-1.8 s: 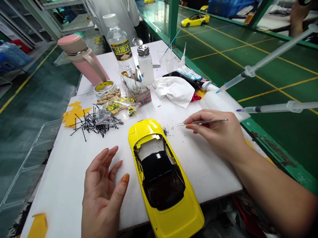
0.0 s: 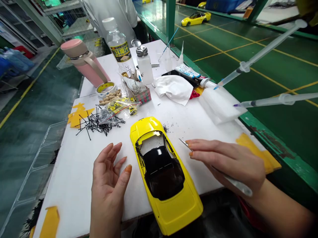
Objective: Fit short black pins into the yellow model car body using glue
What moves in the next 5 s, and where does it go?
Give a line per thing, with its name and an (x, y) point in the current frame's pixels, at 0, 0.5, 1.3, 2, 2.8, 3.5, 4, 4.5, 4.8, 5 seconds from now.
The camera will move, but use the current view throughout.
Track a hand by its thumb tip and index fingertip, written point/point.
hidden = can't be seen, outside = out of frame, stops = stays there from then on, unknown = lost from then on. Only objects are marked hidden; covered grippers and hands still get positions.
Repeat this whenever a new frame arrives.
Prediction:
metal tweezers: (217, 168) (220, 193) (219, 195) (223, 191) (223, 188) (224, 187) (225, 187) (232, 150) (174, 157) (165, 166)
right hand: (204, 155)/(188, 158) (205, 179)/(189, 178) (208, 186)/(190, 183) (211, 184)/(193, 178) (215, 181)/(194, 177) (208, 175)/(194, 178) (207, 175)/(194, 178) (206, 152)/(196, 152) (162, 170)/(176, 172) (158, 175)/(169, 170)

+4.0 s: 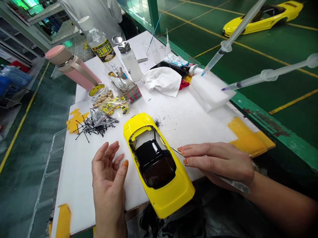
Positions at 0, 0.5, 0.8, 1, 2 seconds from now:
metal tweezers: (211, 171) (216, 135) (166, 149) (158, 159) (174, 135)
left hand: (126, 159)/(107, 144) (125, 158)/(108, 143) (122, 158)/(107, 144) (123, 159)/(108, 144) (139, 166)/(125, 149)
right hand: (195, 162)/(183, 166) (192, 140)/(183, 141) (156, 163)/(169, 162) (151, 167)/(163, 161) (164, 144)/(173, 150)

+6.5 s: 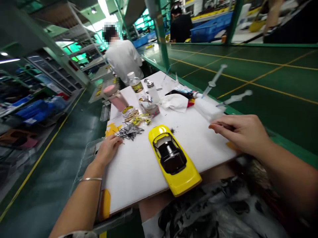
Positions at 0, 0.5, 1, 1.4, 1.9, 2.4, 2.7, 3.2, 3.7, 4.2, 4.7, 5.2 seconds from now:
metal tweezers: (224, 126) (253, 99) (235, 99) (281, 92) (274, 120) (248, 150) (226, 166) (214, 172) (209, 172) (214, 169) (234, 155) (228, 154)
glue syringe with purple needle: (235, 99) (235, 99) (232, 97) (271, 84) (261, 127) (235, 159) (214, 173) (200, 176) (195, 175) (199, 173) (215, 160) (213, 160)
short black pin: hidden (145, 146) hidden hidden hidden (145, 149) (145, 153) stops
left hand: (122, 142)/(123, 143) (142, 152)/(147, 153) (172, 170)/(179, 155) (172, 169)/(181, 155) (170, 167)/(180, 151) (152, 161)/(151, 150) (149, 163)/(151, 154) (149, 165)/(152, 155) stops
right hand: (209, 126)/(208, 130) (227, 104)/(236, 89) (216, 102)/(218, 100) (244, 91)/(251, 83) (255, 126)/(247, 128) (252, 138)/(243, 168) (221, 160)/(224, 182) (207, 167)/(209, 188) (201, 167)/(207, 187) (205, 164)/(213, 184) (228, 148)/(236, 167) (221, 149)/(229, 166)

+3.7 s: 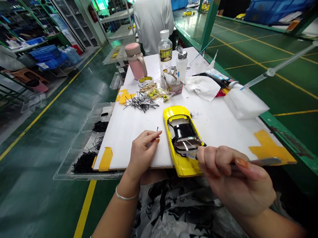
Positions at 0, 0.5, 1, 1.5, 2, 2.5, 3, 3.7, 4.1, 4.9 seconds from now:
metal tweezers: (248, 164) (255, 162) (290, 156) (280, 152) (295, 145) (263, 127) (262, 126) (272, 131) (283, 130) (268, 133)
glue syringe with purple needle: (230, 161) (234, 160) (259, 154) (257, 153) (270, 147) (251, 125) (253, 125) (262, 127) (271, 127) (263, 129)
left hand: (158, 139)/(163, 132) (158, 139)/(163, 132) (158, 139)/(163, 132) (159, 139)/(163, 132) (159, 139)/(163, 132) (159, 139)/(161, 132) (158, 138)/(160, 131) (158, 138)/(160, 131) (158, 138)/(159, 131) (160, 139)/(153, 133)
right hand: (241, 155)/(232, 177) (249, 153)/(241, 176) (290, 145)/(280, 169) (275, 143)/(269, 166) (283, 139)/(276, 169) (278, 111)/(261, 132) (267, 116)/(258, 136) (276, 124)/(260, 143) (291, 117)/(275, 139) (269, 125)/(259, 143)

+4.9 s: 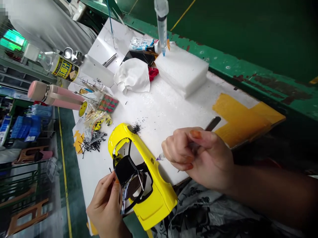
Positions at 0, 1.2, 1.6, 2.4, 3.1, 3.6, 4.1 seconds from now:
metal tweezers: (201, 139) (196, 131) (195, 133) (195, 133) (193, 138) hidden hidden
glue syringe with purple needle: (184, 149) (185, 152) (184, 153) (185, 151) (178, 146) (214, 23) (200, 35)
short black pin: (110, 170) hidden hidden hidden hidden (104, 175) hidden
left hand: (122, 179)/(114, 174) (121, 180)/(119, 177) (122, 179)/(119, 178) (122, 179)/(119, 176) (121, 178)/(118, 173) (110, 184)/(109, 176) (124, 231)/outside
right hand: (193, 129)/(199, 158) (183, 129)/(193, 151) (176, 132)/(193, 151) (181, 129)/(191, 152) (181, 124)/(191, 148) unknown

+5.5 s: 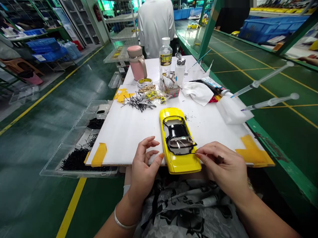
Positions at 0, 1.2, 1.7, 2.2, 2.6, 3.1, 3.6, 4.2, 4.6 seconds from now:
metal tweezers: (219, 159) (213, 154) (210, 159) (252, 143) (255, 141) (214, 102) (212, 109) stops
left hand: (161, 153)/(155, 139) (171, 149)/(162, 125) (171, 149)/(162, 126) (167, 144)/(158, 125) (170, 147)/(160, 127) (159, 145)/(153, 134) (160, 147)/(157, 137) (164, 146)/(164, 142) (165, 146)/(165, 143)
right hand: (198, 153)/(197, 156) (195, 148)/(194, 148) (196, 154)/(191, 152) (240, 131)/(223, 137) (241, 131)/(226, 141) (203, 110)/(203, 110) (202, 113)/(201, 114) (201, 113)/(199, 114) (200, 113)/(198, 114)

